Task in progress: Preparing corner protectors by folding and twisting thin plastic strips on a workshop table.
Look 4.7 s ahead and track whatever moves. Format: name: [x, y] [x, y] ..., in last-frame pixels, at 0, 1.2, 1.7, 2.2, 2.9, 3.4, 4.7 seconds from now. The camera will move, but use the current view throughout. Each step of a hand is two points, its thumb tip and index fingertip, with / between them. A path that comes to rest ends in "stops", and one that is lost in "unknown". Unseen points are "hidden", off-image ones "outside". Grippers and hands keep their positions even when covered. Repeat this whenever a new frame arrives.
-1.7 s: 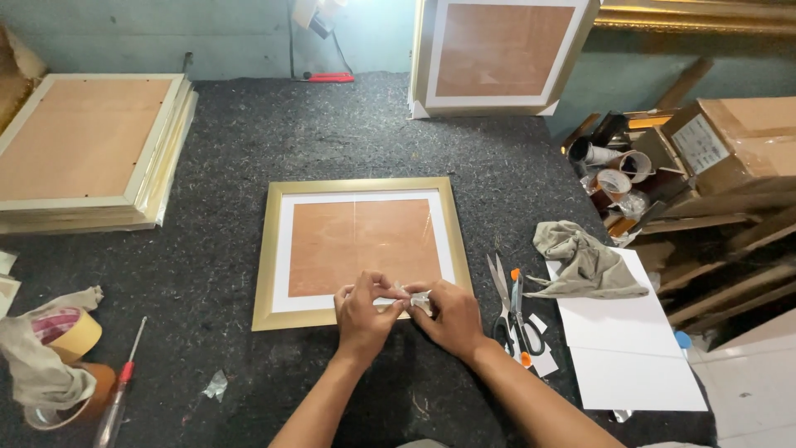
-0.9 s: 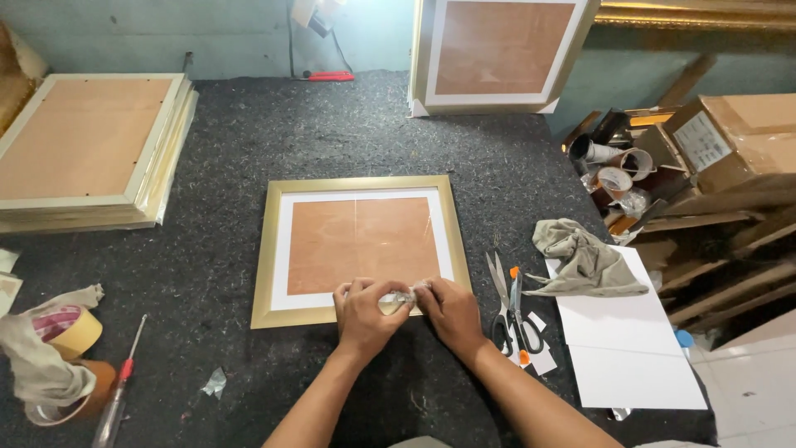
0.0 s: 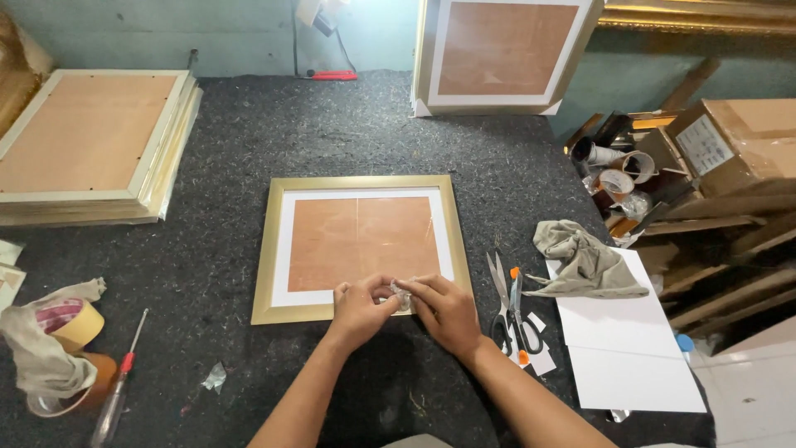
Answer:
left hand: [400, 299]/[399, 287] [401, 299]/[400, 295] [404, 300]/[403, 289] [410, 297]/[406, 285] [408, 296]/[408, 290] [403, 291]/[401, 294] [416, 303]/[409, 291]
right hand: [412, 296]/[399, 284] [410, 294]/[410, 293] [412, 296]/[405, 290] [407, 305]/[410, 282] [415, 305]/[431, 293] [413, 295]/[415, 284] [412, 293]/[411, 289]

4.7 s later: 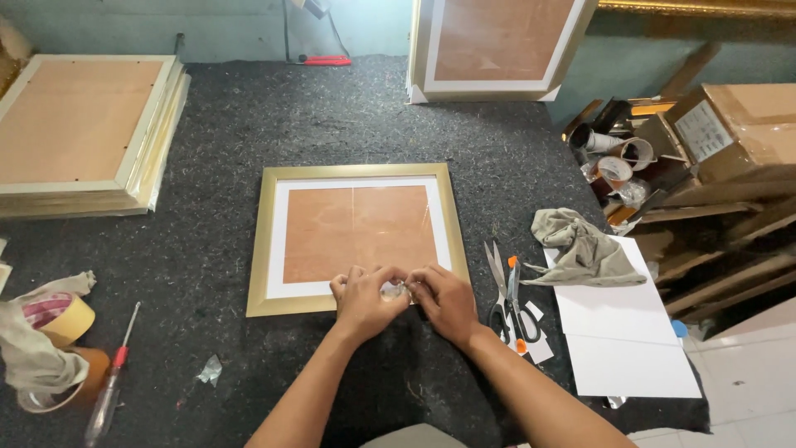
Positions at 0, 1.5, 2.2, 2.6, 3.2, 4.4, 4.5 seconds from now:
crumpled clear plastic strip: [398, 289] [401, 270] [396, 284] [394, 280] [403, 277] stops
left hand: [413, 295]/[406, 282] [385, 256]/[389, 268] [414, 289]/[404, 279] [414, 282]/[406, 278] [403, 282]/[398, 283] stops
right hand: [409, 285]/[407, 280] [415, 276]/[422, 279] [412, 280]/[411, 283] [406, 281]/[409, 284] [416, 287]/[425, 295] [416, 288]/[419, 297] [417, 283]/[417, 290]

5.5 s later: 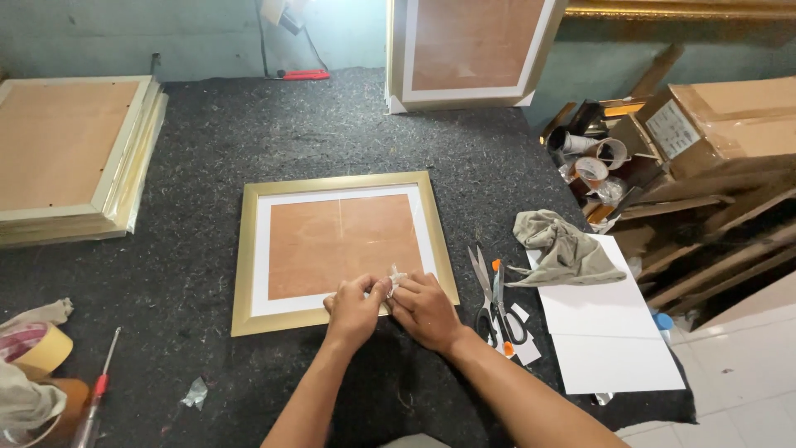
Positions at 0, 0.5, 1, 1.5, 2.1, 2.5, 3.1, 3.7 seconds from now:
crumpled clear plastic strip: [394, 281] [395, 283] [386, 271] [332, 250] [405, 273] [400, 297] [361, 280] [344, 287]
left hand: [386, 280]/[389, 292] [391, 279]/[392, 282] [383, 273]/[385, 286] [332, 251]/[330, 254] [402, 275]/[401, 274] [388, 289]/[382, 292] [355, 285]/[354, 282] [364, 290]/[358, 291]
right hand: [387, 303]/[398, 308] [383, 303]/[392, 289] [378, 297]/[390, 306] [418, 280]/[418, 274] [419, 263]/[400, 266] [422, 285]/[423, 315] [444, 261]/[420, 290] [369, 282]/[369, 297]

